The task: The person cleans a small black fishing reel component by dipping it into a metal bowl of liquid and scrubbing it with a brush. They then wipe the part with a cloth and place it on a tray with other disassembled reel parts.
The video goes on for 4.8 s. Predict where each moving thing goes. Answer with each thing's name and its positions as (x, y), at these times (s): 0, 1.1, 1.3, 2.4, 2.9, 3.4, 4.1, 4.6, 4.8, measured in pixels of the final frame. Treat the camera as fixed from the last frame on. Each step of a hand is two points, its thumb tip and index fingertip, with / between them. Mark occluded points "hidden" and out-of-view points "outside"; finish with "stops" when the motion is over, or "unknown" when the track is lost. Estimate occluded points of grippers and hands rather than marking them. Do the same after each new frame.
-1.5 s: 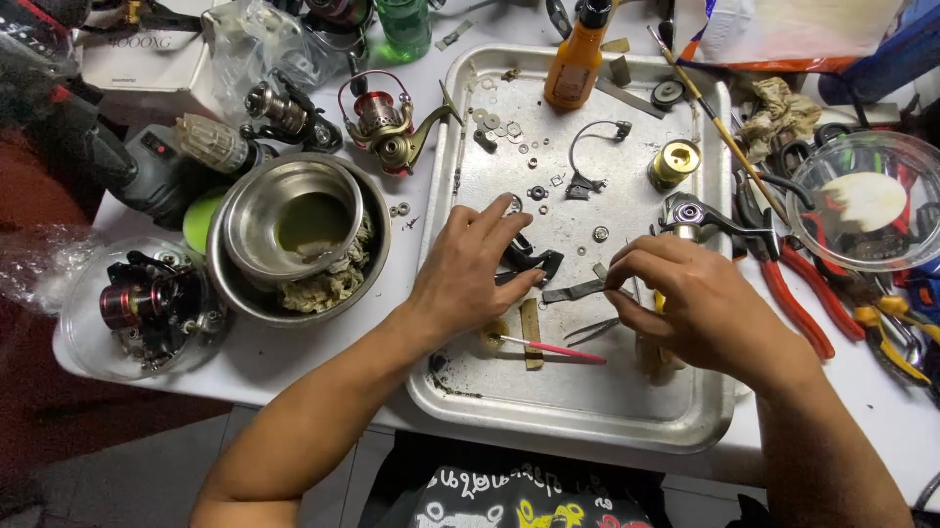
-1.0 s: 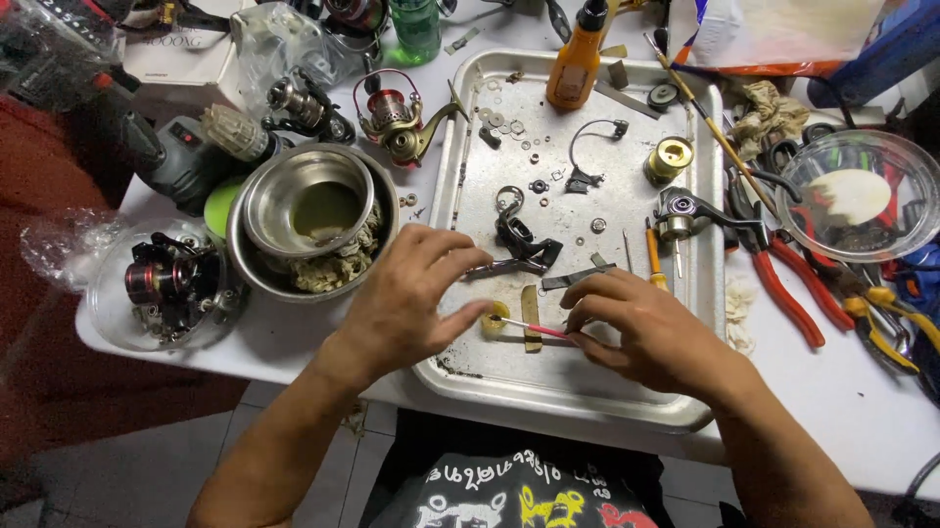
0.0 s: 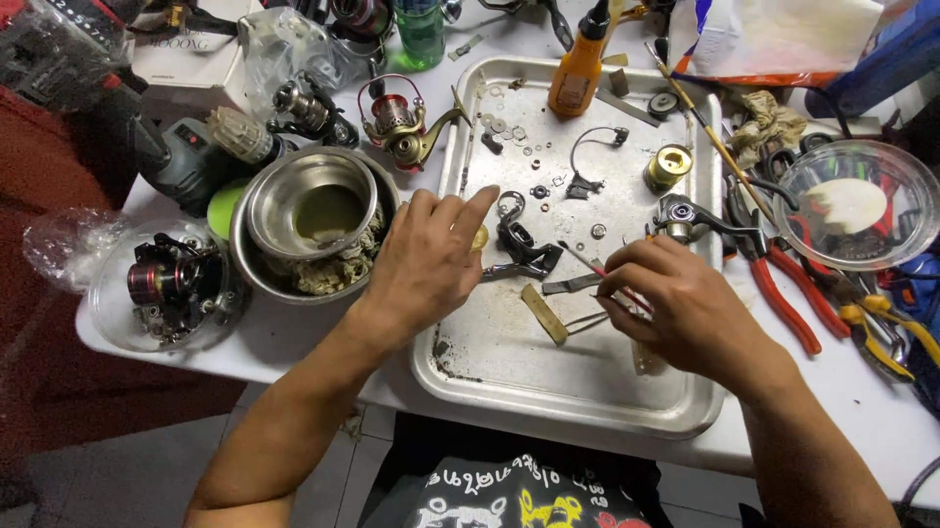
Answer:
small steel bowl: (311, 204) (311, 204) (311, 204) (311, 204) (311, 204) (313, 199) (313, 198) (484, 311) (518, 336)
small red-handled brush: (604, 274) (679, 172) (695, 180) (628, 216) (629, 221) (628, 234) stops
small yellow grease cup: (479, 238) (616, 170) (631, 186) (620, 196) stops
left hand: (470, 253)/(494, 194) (598, 178)/(620, 146) (625, 196)/(637, 163) (265, 249)/(249, 238) (264, 257)/(226, 228) (269, 242)/(223, 205) (250, 224)/(245, 163) (411, 306)/(444, 243) (462, 333)/(493, 273)
right hand: (604, 303)/(609, 299) (663, 186)/(673, 191) (671, 197)/(683, 206) (610, 250)/(623, 250) (615, 251)/(627, 252) (627, 267)/(634, 262) (629, 268)/(637, 263) (566, 321)/(571, 314) (536, 349)/(540, 334)

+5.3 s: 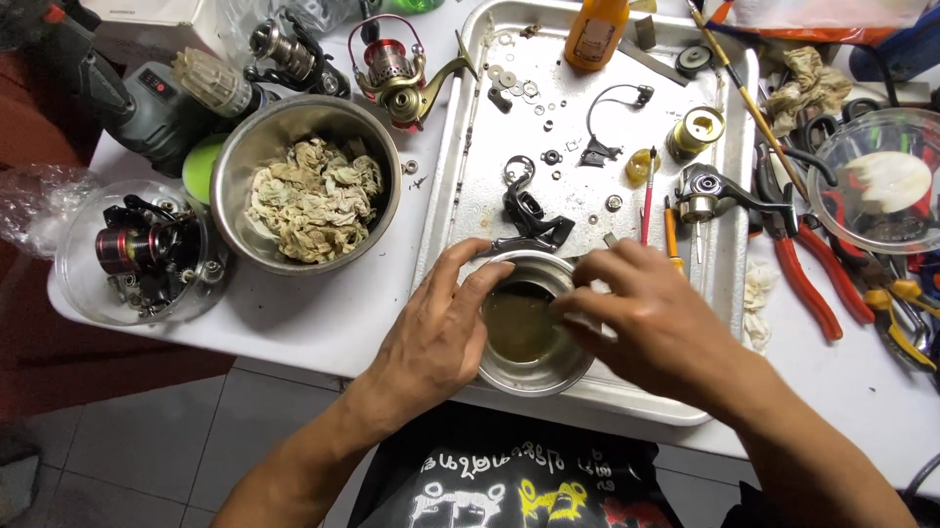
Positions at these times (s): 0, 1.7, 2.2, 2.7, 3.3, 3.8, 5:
long wooden-handled brush: (749, 100) hidden (735, 228) (724, 244) (725, 286) (723, 295) (724, 306)
left hand: (469, 314)/(506, 262) (527, 346)/(536, 312) (509, 446)/(537, 344) (512, 439)/(531, 339) (516, 436)/(529, 337) stops
right hand: (559, 331)/(557, 309) (930, 192)/(924, 191) (615, 283)/(602, 283) (584, 308)/(583, 293) (586, 316)/(587, 302) (582, 324)/(581, 309) (583, 324)/(581, 309)

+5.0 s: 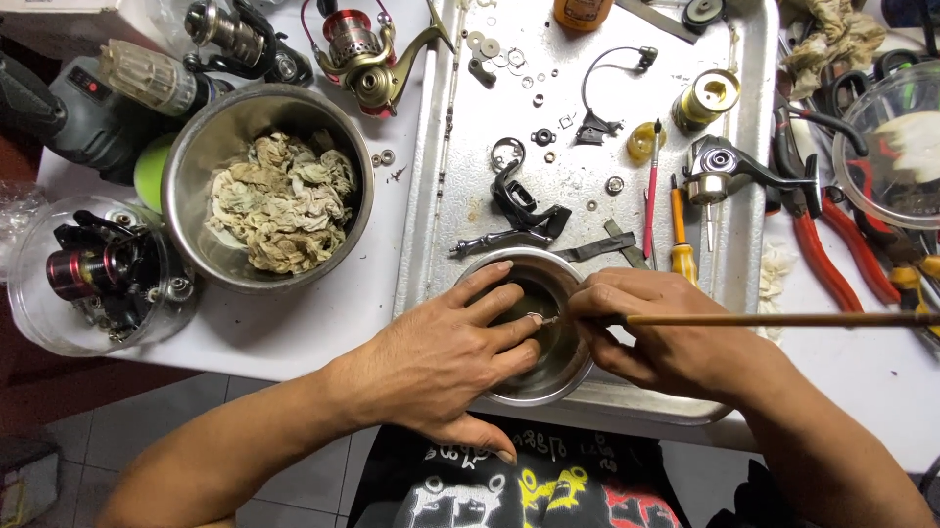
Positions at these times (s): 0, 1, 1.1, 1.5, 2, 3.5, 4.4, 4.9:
long wooden-handled brush: (742, 320) (742, 254) (743, 254) (737, 250) (734, 253) (754, 282) (753, 277) (754, 259)
right hand: (583, 336)/(580, 320) (592, 321)/(581, 310) (591, 320)/(580, 309) (592, 321)/(579, 308) (593, 321)/(580, 310) (599, 327)/(590, 312) (601, 324)/(590, 311) (598, 313)/(592, 303)

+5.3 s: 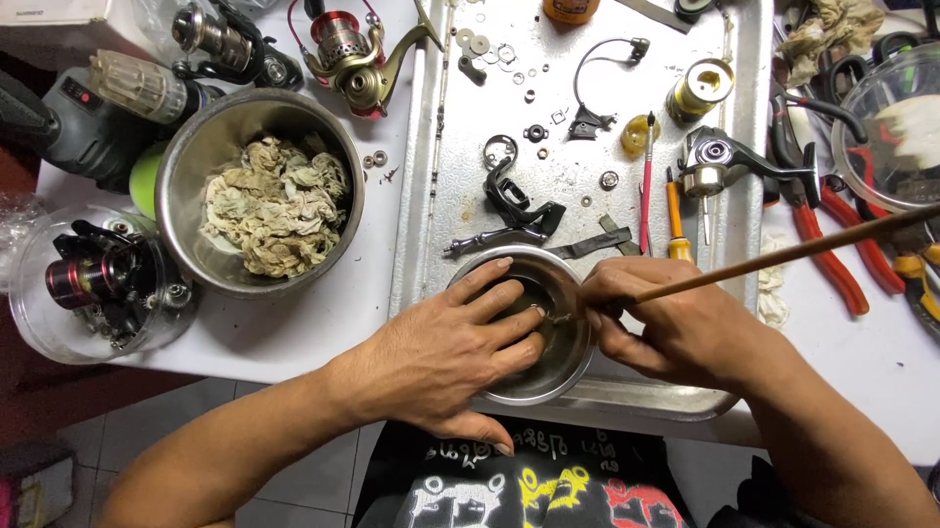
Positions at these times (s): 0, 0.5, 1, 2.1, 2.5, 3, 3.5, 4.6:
long wooden-handled brush: (746, 267) (746, 276) (751, 288) (751, 297) (754, 293) (732, 271) (760, 244) (775, 212)
left hand: (518, 461)/(530, 342) (521, 461)/(529, 344) (521, 461)/(531, 342) (520, 462)/(526, 345) (522, 462)/(530, 343) (524, 464)/(528, 346) (518, 463)/(533, 343) (557, 316)/(543, 312)
right hand: (591, 320)/(582, 305) (589, 320)/(582, 307) (590, 320)/(583, 307) (587, 325)/(582, 311) (590, 322)/(583, 309) (588, 321)/(581, 308) (597, 307)/(591, 302) (602, 294)/(592, 296)

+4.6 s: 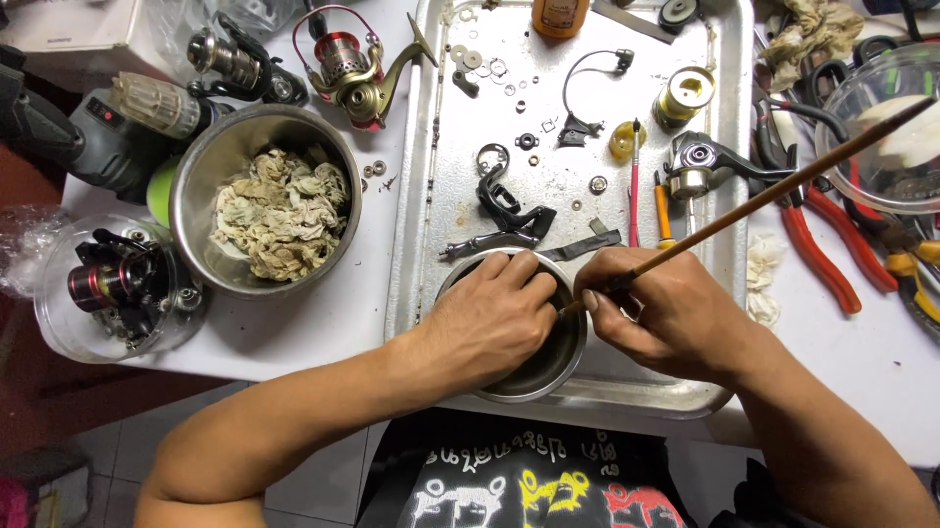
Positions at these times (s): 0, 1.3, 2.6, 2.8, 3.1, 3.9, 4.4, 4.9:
long wooden-handled brush: (746, 208) (740, 344) (719, 297) (718, 300) (718, 305) (720, 292) (713, 329) (714, 321)
left hand: (546, 314)/(534, 312) (532, 327)/(523, 318) (498, 304)/(495, 299) (498, 306)/(497, 300) (498, 306)/(500, 300) (496, 308)/(495, 300) (493, 304)/(490, 300) (497, 308)/(490, 305)
right hand: (586, 291)/(577, 293) (555, 320)/(546, 323) (584, 304)/(562, 305) (583, 305)/(565, 308) (583, 308)/(565, 311) (565, 305)/(553, 302) (576, 318)/(555, 319) (580, 311)/(557, 314)

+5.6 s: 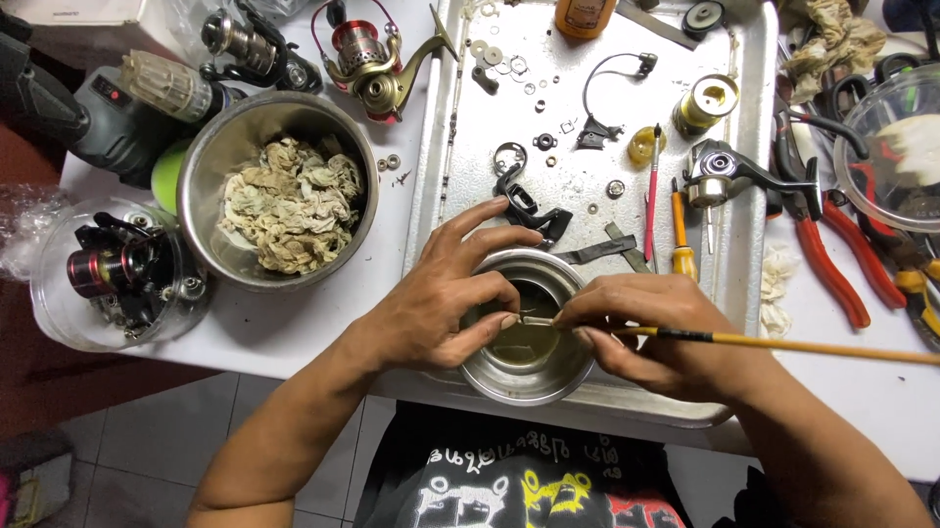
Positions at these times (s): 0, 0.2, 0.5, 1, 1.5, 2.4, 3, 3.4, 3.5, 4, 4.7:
long wooden-handled brush: (734, 340) (728, 343) (725, 336) (728, 323) (729, 323) (733, 337) (733, 343) (734, 331) (734, 338) (746, 345) (744, 339)
tiny metal reel part: (521, 317) (520, 321) (519, 321) (519, 322) (519, 324) (521, 324) (522, 318) (522, 321) (521, 320) (544, 320) (536, 309)
left hand: (515, 317)/(514, 313) (514, 318)/(513, 315) (516, 319)/(512, 316) (516, 320)/(512, 317) (516, 321)/(515, 317) (517, 321)/(516, 318) (517, 316)/(516, 312) (517, 317)/(516, 313) (516, 315)/(515, 311) (542, 337)/(542, 311) (536, 301)/(526, 299)
right hand: (579, 327)/(559, 325) (579, 331)/(559, 328) (578, 334)/(558, 334) (578, 322)/(555, 326) (578, 321)/(555, 328) (582, 327)/(558, 334) (582, 325)/(556, 329) (587, 316)/(562, 317) (585, 313)/(557, 317) (562, 330)/(556, 321) (595, 322)/(582, 319)

